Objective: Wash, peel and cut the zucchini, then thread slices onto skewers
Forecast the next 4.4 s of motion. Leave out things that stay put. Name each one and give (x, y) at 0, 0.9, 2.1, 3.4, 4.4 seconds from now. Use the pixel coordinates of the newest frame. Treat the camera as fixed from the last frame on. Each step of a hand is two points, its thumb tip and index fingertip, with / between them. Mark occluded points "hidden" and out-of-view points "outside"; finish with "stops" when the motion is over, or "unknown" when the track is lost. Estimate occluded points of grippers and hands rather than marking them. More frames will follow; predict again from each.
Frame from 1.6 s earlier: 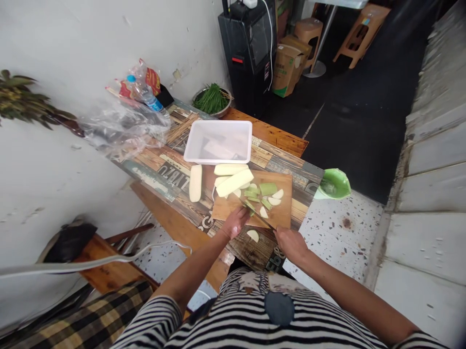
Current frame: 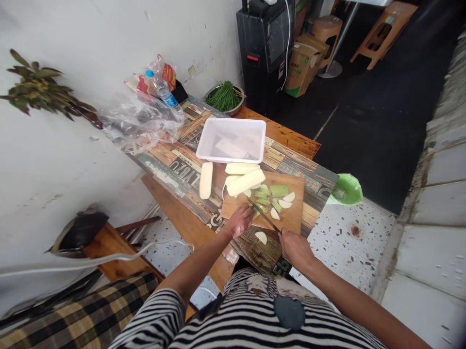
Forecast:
cleaver with wooden handle: (264, 215) (276, 231) (272, 218) (268, 218) (265, 218)
left hand: (253, 221)/(257, 212) (243, 221)/(248, 213) (257, 221)/(261, 213) (255, 217)/(257, 212) (255, 217)/(256, 214)
right hand: (279, 234)/(282, 239) (293, 251)/(294, 256) (288, 236)/(291, 240) (280, 232)/(284, 236) (279, 232)/(281, 235)

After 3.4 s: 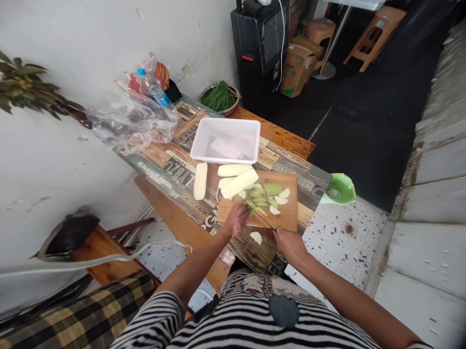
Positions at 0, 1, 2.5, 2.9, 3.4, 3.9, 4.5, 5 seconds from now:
cleaver with wooden handle: (262, 218) (260, 218) (254, 225) (253, 220) (252, 226) (250, 213) (248, 224) (250, 225)
green peeled zucchini half: (247, 208) (247, 208) (243, 212) (242, 213) (241, 214) (239, 217) (237, 215) (238, 212)
left hand: (250, 217)/(252, 212) (250, 217)/(251, 215) (244, 223)/(247, 216) (245, 222)/(248, 216) (242, 227)/(245, 218) (238, 229)/(242, 215) (236, 227)/(241, 218) (235, 225)/(242, 216)
right hand: (275, 232)/(278, 236) (273, 231)/(276, 235) (268, 232)/(272, 236) (267, 231)/(270, 235) (265, 233)/(269, 237) (265, 226)/(270, 229) (263, 231)/(267, 234) (263, 230)/(267, 233)

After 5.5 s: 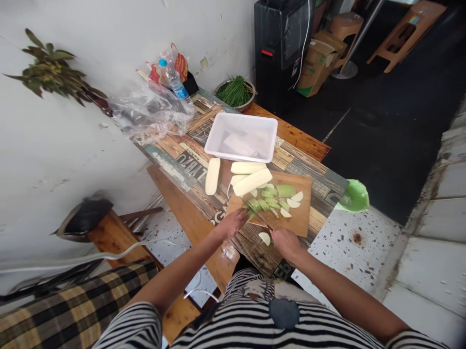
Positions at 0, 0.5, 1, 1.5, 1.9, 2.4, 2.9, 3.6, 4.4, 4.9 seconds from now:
cleaver with wooden handle: (261, 219) (260, 226) (258, 225) (259, 225) (259, 225) (259, 225) (259, 226) (256, 223) stops
right hand: (272, 231)/(276, 235) (273, 235)/(276, 239) (271, 233)/(274, 237) (273, 237)/(275, 240) (277, 241)/(276, 241) (273, 234)/(274, 237) (272, 235)/(275, 237) unknown

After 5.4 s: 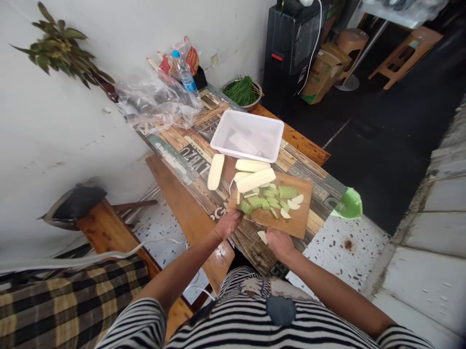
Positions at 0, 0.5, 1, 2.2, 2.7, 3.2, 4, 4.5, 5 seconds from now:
cleaver with wooden handle: (253, 222) (252, 219) (252, 220) (299, 196) (312, 196) (312, 190) (303, 170) (313, 176) (303, 237)
left hand: (242, 221)/(245, 219) (241, 220)/(244, 218) (241, 219)/(244, 219) (242, 203)/(242, 191) (236, 203)/(231, 195) unknown
right hand: (268, 233)/(270, 236) (269, 234)/(272, 238) (266, 233)/(270, 236) (309, 216)/(312, 221) (318, 216)/(325, 210) (318, 207)/(326, 200) (318, 183)/(320, 172) (327, 193)/(334, 185) (318, 242)/(314, 243)

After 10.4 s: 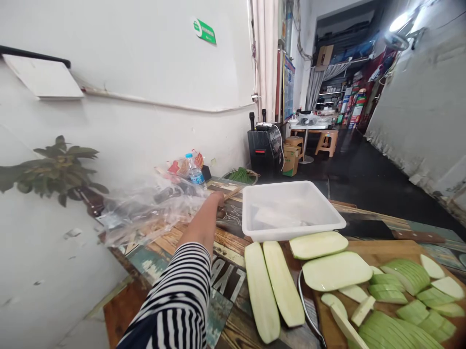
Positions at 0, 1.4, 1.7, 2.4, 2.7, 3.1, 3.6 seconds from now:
bunch of bamboo skewers: (232, 194) outside outside outside outside outside outside
left hand: (223, 208)/(222, 202) outside unknown

